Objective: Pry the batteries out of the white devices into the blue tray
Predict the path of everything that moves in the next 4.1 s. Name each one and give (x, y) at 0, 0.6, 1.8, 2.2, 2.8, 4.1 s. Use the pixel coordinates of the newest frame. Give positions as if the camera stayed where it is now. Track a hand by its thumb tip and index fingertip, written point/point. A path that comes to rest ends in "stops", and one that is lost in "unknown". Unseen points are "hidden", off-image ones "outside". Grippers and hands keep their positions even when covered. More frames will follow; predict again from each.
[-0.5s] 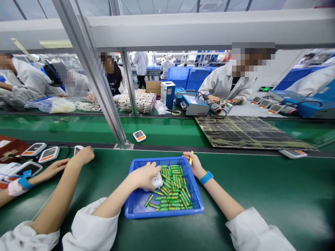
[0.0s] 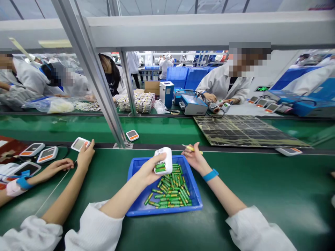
yellow pry tool: (192, 149) (187, 168) (176, 186) (197, 171) (192, 165) (187, 133)
white device: (163, 160) (161, 163) (158, 162) (161, 166) (159, 163) (183, 132)
white device: (80, 144) (80, 144) (80, 144) (80, 144) (80, 144) (149, 168)
left hand: (169, 154)/(168, 152) (166, 158)/(166, 154) (164, 163)/(164, 156) (131, 178)/(140, 168) (155, 157)/(157, 156) (161, 172)/(169, 162)
right hand: (196, 139)/(191, 146) (169, 165)/(176, 170) (169, 173)/(176, 180) (178, 169)/(186, 173) (174, 164)/(182, 168) (181, 133)/(186, 132)

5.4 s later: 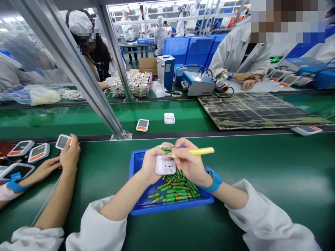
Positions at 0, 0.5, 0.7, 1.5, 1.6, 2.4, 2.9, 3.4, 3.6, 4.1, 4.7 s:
yellow pry tool: (196, 152) (202, 149) (204, 146) (202, 142) (202, 142) (210, 168) (205, 187) (221, 167) (223, 163) (215, 170) (193, 148)
white device: (165, 162) (171, 163) (176, 162) (171, 162) (170, 162) (169, 162) (168, 162) (162, 155) (161, 154) (164, 157) (163, 157)
left hand: (165, 153)/(171, 147) (175, 174)/(171, 148) (175, 152)/(178, 147) (124, 154)/(134, 148) (120, 160)/(130, 151) unknown
right hand: (174, 150)/(177, 148) (185, 143)/(191, 144) (188, 136)/(192, 137) (183, 135)/(187, 141) (184, 135)/(188, 142) (180, 165)/(189, 168) (176, 172)/(188, 183) (191, 159)/(201, 165) (192, 152)/(202, 159) (184, 163)/(192, 168) (178, 153)/(185, 152)

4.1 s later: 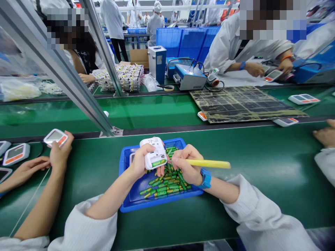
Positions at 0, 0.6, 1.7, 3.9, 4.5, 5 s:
yellow pry tool: (203, 163) (183, 142) (186, 110) (192, 144) (197, 145) (196, 161)
white device: (154, 153) (152, 153) (180, 108) (122, 115) stops
white device: (133, 159) (133, 159) (136, 154) hidden (161, 161) (160, 162)
left hand: (154, 149)/(169, 146) (156, 153)/(161, 146) (153, 158)/(156, 150) unknown
right hand: (173, 158)/(182, 162) (168, 148)/(175, 147) (177, 111)/(186, 109) (175, 134)/(179, 139) (175, 143)/(183, 147) (170, 162)/(180, 164)

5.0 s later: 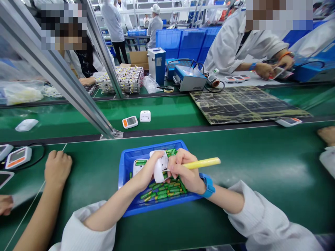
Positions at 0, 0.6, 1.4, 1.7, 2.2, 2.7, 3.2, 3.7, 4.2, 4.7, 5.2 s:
yellow pry tool: (196, 165) (189, 197) (204, 174) (190, 152) (189, 147) (176, 128) (168, 114) (183, 115) (180, 161) (195, 166) (191, 169)
white device: (160, 165) (155, 161) (155, 166) (152, 165) (151, 159) (152, 130) (165, 113) (148, 119) stops
white device: (141, 167) (141, 167) (141, 167) (141, 167) (141, 167) (141, 167) (138, 168) (158, 174) (154, 161) stops
left hand: (164, 151)/(170, 171) (165, 154)/(160, 159) (154, 149)/(165, 157) (153, 150)/(164, 153) (155, 147)/(154, 153) (161, 155)/(149, 136) (142, 182)/(160, 159) (168, 193)/(166, 143) (151, 141)/(160, 148) (160, 152)/(161, 149) (161, 151)/(160, 150)
right hand: (169, 166)/(180, 167) (166, 176)/(176, 183) (173, 170)/(184, 175) (170, 162)/(179, 159) (171, 139)/(171, 143) (158, 134)/(168, 126) (164, 113)/(170, 113) (177, 102)/(170, 113) (160, 157)/(168, 156) (170, 157)/(175, 158) (165, 167)/(178, 170)

